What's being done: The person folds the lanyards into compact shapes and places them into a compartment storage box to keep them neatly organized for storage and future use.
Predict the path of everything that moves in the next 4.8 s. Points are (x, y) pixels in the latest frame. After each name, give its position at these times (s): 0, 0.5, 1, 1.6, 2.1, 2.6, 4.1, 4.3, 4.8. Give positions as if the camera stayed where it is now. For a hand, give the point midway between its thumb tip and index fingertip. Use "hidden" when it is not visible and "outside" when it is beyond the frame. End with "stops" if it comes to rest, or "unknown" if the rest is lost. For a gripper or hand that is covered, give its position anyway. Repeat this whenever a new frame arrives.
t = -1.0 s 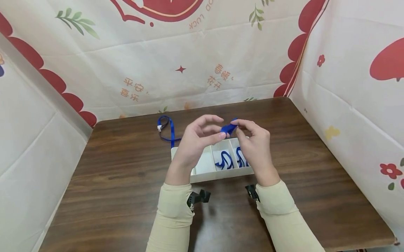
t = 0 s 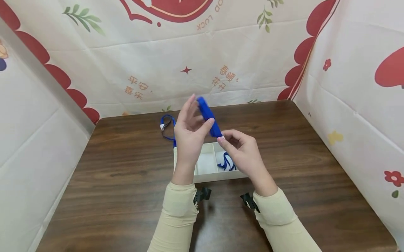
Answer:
blue satin lanyard: (209, 118) (215, 117) (221, 120) (221, 119) (222, 120) (218, 129) (212, 155) (213, 156) (208, 134)
left hand: (210, 107) (213, 110) (222, 116) (219, 116) (224, 119) (220, 116) (228, 131) (234, 139) (212, 111)
right hand: (224, 139) (227, 139) (226, 138) (229, 126) (230, 131) (227, 141) (235, 129) (236, 126) (229, 142)

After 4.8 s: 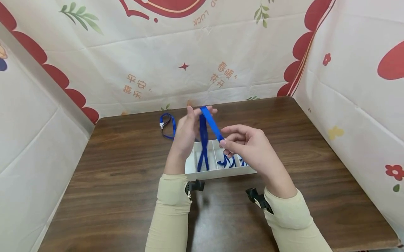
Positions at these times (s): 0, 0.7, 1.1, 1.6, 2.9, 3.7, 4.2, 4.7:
blue satin lanyard: (206, 131) (204, 122) (203, 117) (200, 118) (212, 120) (205, 115) stops
left hand: (210, 107) (203, 91) (205, 87) (198, 81) (213, 85) (198, 85) (206, 84) (213, 89)
right hand: (228, 138) (219, 149) (214, 145) (214, 146) (228, 154) (230, 146) (223, 150) (222, 149)

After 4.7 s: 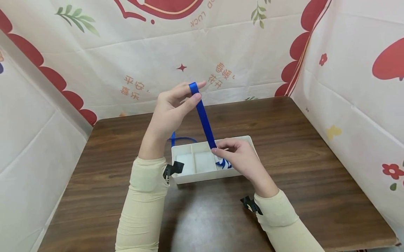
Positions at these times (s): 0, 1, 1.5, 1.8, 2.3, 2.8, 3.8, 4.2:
blue satin lanyard: (203, 117) (206, 118) (207, 117) (206, 114) (213, 116) (211, 122) (206, 110) (205, 110)
left hand: (209, 91) (214, 91) (215, 85) (211, 80) (211, 80) (213, 82) (208, 79) (207, 77)
right hand: (220, 150) (219, 154) (221, 154) (223, 149) (238, 151) (223, 163) (225, 153) (226, 151)

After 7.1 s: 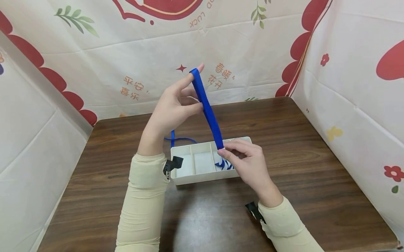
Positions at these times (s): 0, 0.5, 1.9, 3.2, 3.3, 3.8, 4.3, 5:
blue satin lanyard: (208, 109) (205, 112) (219, 122) (222, 126) (220, 126) (220, 125) (220, 120) (225, 117)
left hand: (210, 84) (209, 83) (233, 101) (226, 109) (225, 108) (229, 113) (233, 117) (237, 128)
right hand: (226, 151) (224, 150) (225, 105) (216, 102) (216, 102) (217, 101) (219, 97) (224, 86)

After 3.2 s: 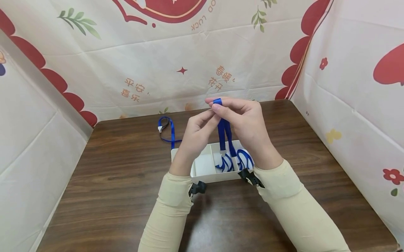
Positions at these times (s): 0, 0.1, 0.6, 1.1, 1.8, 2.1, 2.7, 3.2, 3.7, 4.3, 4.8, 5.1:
blue satin lanyard: (223, 127) (222, 127) (221, 127) (221, 122) (226, 119) (228, 114) (227, 115) (226, 115) (226, 116) (216, 110) (211, 108) (210, 108)
left hand: (227, 111) (227, 110) (230, 115) (234, 119) (238, 130) (239, 131) (240, 132) (236, 124) (237, 121) (231, 114) (224, 106) (222, 106)
right hand: (217, 104) (218, 104) (218, 103) (220, 100) (226, 89) (231, 83) (231, 83) (226, 87) (225, 90) (231, 148) (235, 152) (236, 149)

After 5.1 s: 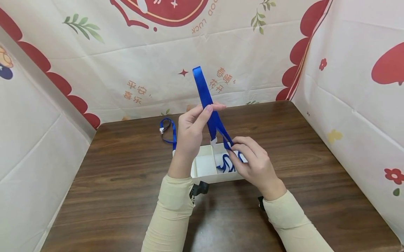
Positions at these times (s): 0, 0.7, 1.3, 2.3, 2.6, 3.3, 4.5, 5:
blue satin lanyard: (210, 109) (207, 108) (204, 108) (200, 109) (201, 109) (203, 113) (205, 108) (200, 113)
left hand: (222, 106) (222, 109) (216, 109) (211, 106) (212, 108) (214, 110) (217, 109) (200, 80)
right hand: (236, 149) (237, 148) (238, 144) (247, 137) (251, 135) (235, 160) (221, 146) (224, 149)

